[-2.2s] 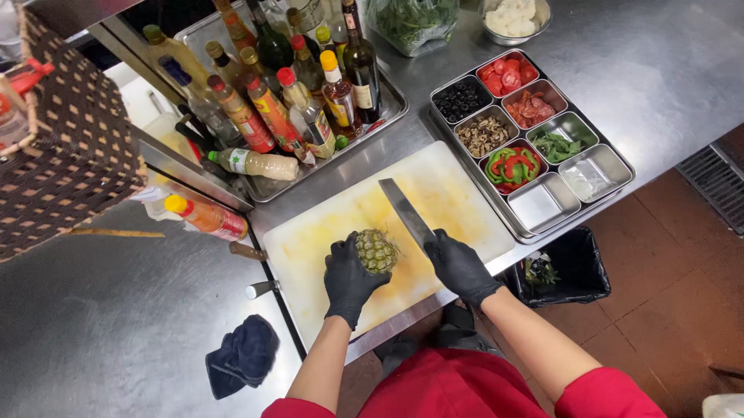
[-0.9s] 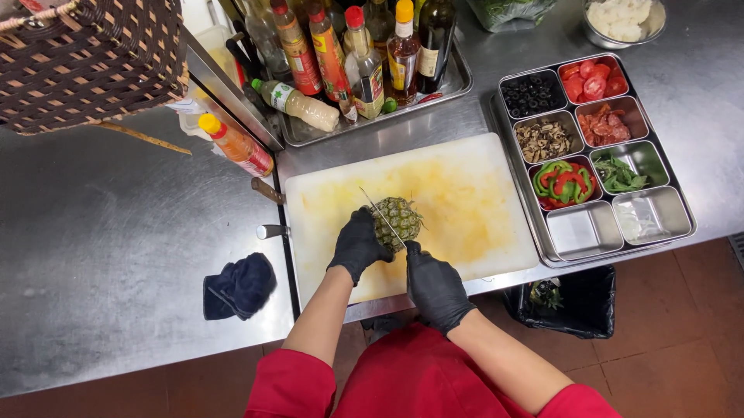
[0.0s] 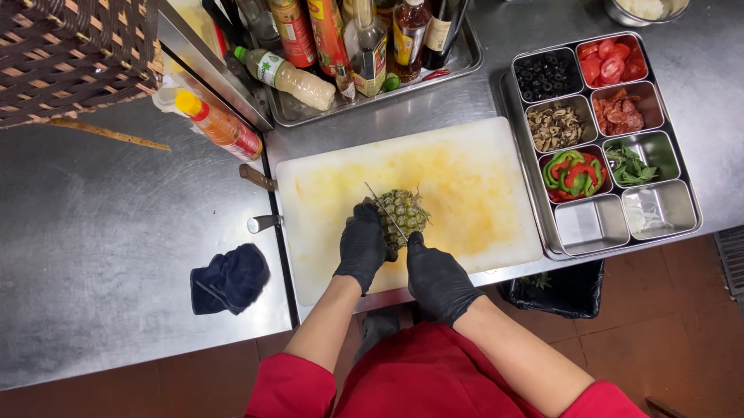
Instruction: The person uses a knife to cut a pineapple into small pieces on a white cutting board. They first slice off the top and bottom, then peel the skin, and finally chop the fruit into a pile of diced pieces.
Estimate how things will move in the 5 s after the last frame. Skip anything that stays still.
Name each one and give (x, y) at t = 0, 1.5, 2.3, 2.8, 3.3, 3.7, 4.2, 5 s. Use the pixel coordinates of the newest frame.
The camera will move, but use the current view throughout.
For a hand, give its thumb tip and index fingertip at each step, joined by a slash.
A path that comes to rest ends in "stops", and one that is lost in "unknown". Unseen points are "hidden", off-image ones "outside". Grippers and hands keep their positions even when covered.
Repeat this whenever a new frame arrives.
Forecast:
large kitchen knife: (389, 217) (394, 213) (378, 194) (391, 205) (385, 198) (423, 210) (492, 215) (449, 210)
pineapple (main piece): (396, 218) (405, 216) (396, 201) (393, 200) (400, 192) (405, 179) (405, 179) (421, 213)
unpeeled pineapple half: hidden hidden hidden hidden (380, 209) (344, 208) (325, 244) (325, 244)
left hand: (391, 247)/(367, 201) (392, 253)/(377, 198) (379, 233)/(366, 185) (386, 241)/(367, 188) (387, 238)/(364, 184) (352, 233)/(318, 179) (425, 198)/(388, 132) (437, 244)/(407, 181)
right hand: (417, 274)/(421, 237) (411, 261)/(425, 236) (406, 245)/(410, 217) (416, 263)/(419, 232) (407, 250)/(408, 226) (437, 259)/(444, 252) (482, 260)/(491, 267) (465, 260)/(466, 241)

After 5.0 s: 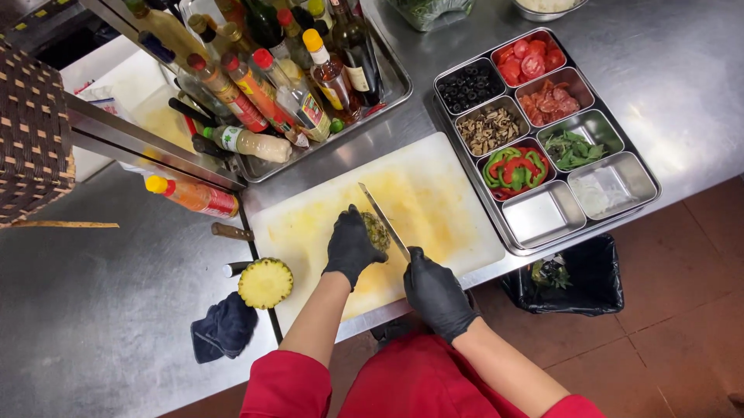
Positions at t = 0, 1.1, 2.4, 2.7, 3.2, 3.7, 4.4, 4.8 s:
large kitchen knife: (387, 225) (380, 239) (372, 224) (382, 236) (380, 235) (370, 229) (374, 229) (384, 229)
pineapple (main piece): (369, 233) (368, 232) (367, 233) (366, 233) (365, 230) (349, 242) (337, 244) (342, 238)
left hand: (387, 259)/(351, 207) (388, 260)/(352, 214) (382, 257)/(356, 210) (381, 258)/(357, 210) (382, 254)/(358, 207) (363, 269)/(340, 221) (364, 262)/(360, 223) (273, 300)/(262, 251)
right hand: (410, 269)/(411, 251) (408, 288)/(409, 258) (396, 265)/(398, 242) (407, 283)/(409, 257) (404, 280)/(407, 258) (398, 270)/(397, 244) (398, 270)/(402, 243) (403, 266)/(409, 253)

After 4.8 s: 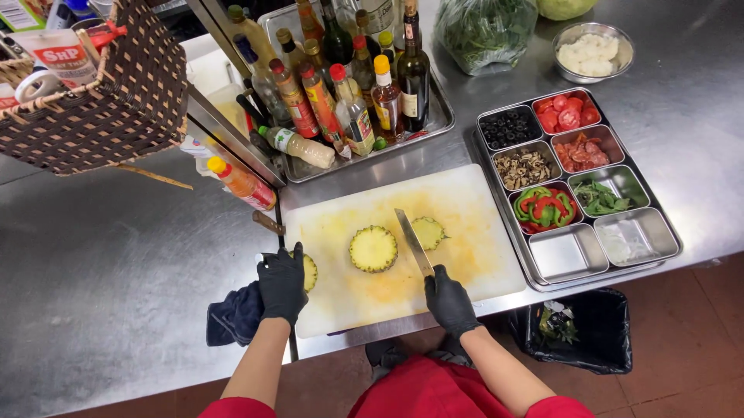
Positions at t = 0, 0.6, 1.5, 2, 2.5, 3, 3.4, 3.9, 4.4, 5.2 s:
large kitchen knife: (415, 244) (476, 256) (517, 284) (512, 270) (480, 275) (418, 253) (444, 240) (425, 230) stops
pineapple (main piece): (373, 248) (373, 248) (373, 248) (373, 248) (386, 249) (379, 247) (409, 237) stops
unpeeled pineapple half: (300, 273) (326, 225) stops
pineapple top slice: (427, 233) (427, 233) (477, 208) (676, 343) hidden hidden hidden hidden hidden hidden
left hand: (298, 293)/(298, 244) (364, 228)/(331, 186) (482, 225)/(482, 198) (666, 337)/(680, 325) (413, 269)/(418, 233) (380, 277)/(376, 223) (413, 266)/(410, 213) (427, 264)/(405, 210) stops
right hand: (428, 281)/(435, 272) (475, 295)/(479, 298) (515, 321)/(516, 310) (503, 319)/(501, 308) (477, 317)/(491, 301) (423, 293)/(434, 281) (449, 280)/(455, 266) (443, 276)/(445, 253) stops

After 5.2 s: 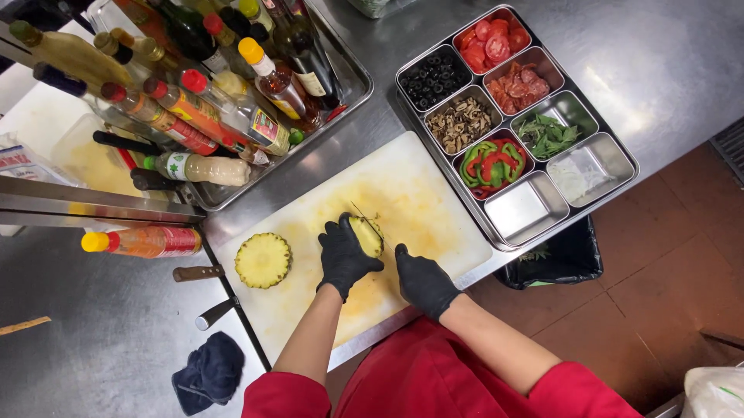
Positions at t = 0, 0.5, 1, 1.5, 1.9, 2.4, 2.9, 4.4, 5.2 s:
large kitchen knife: (374, 228) (370, 220) (372, 211) (363, 233) (366, 232) (360, 224) (372, 230) (360, 230) (370, 236)
left hand: (383, 269)/(347, 218) (382, 268)/(347, 218) (378, 269)/(335, 210) (385, 260)/(333, 224) (386, 261)/(337, 224) (388, 263)/(337, 224) (389, 267)/(339, 229) stops
right hand: (407, 277)/(404, 247) (396, 263)/(393, 236) (397, 248)/(399, 230) (400, 273)/(395, 254) (401, 274)/(396, 259) (395, 263)/(392, 259) (407, 273)/(401, 254) (399, 270)/(393, 259) (406, 281)/(404, 262)

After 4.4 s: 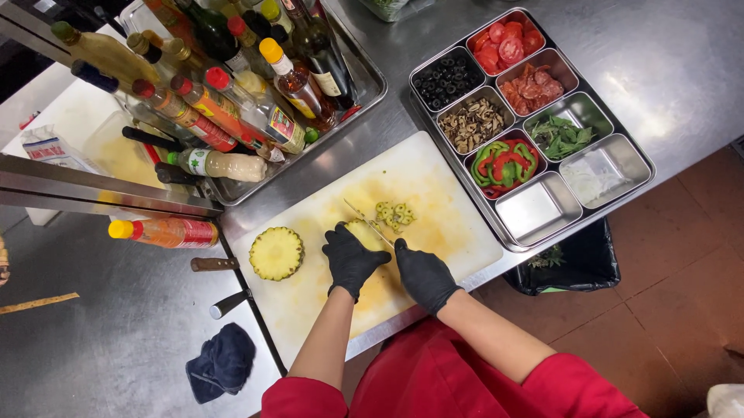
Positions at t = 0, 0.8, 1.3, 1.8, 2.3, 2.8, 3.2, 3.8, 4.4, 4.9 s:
left hand: (390, 257)/(345, 227) (395, 260)/(348, 228) (392, 259)/(348, 227) (393, 259)/(348, 228) (386, 268)/(347, 226) (389, 256)/(339, 228) (386, 255)/(341, 226) (387, 262)/(344, 226) (374, 276)/(350, 221) (385, 258)/(337, 231)
right hand: (409, 266)/(403, 255) (416, 275)/(414, 257) (406, 264)/(404, 254) (409, 265)/(403, 245) (394, 248)/(393, 229) (409, 266)/(404, 242) (409, 277)/(405, 252) (409, 277)/(405, 252) (396, 257)/(397, 231) (406, 272)/(403, 249)

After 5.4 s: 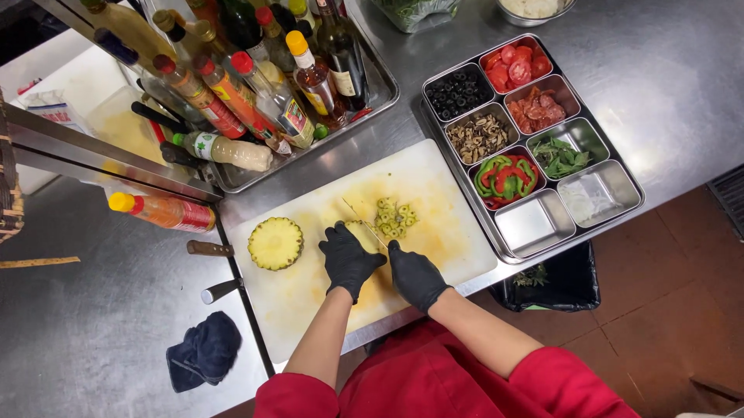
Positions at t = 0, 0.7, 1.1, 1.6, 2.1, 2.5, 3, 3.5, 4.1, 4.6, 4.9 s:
left hand: (384, 262)/(342, 228) (386, 265)/(347, 229) (369, 278)/(345, 217) (384, 259)/(339, 233) (385, 260)/(341, 232) (385, 263)/(342, 233) (384, 266)/(344, 233) (378, 273)/(345, 227) (383, 251)/(335, 227) (382, 258)/(337, 228) (382, 260)/(340, 229)
right hand: (399, 269)/(396, 244) (400, 271)/(401, 244) (398, 255)/(399, 236) (402, 274)/(402, 251) (406, 278)/(402, 252) (405, 276)/(402, 252) (401, 270)/(398, 246) (388, 256)/(390, 234) (400, 271)/(399, 248) (393, 262)/(390, 239) (393, 263)/(392, 241)

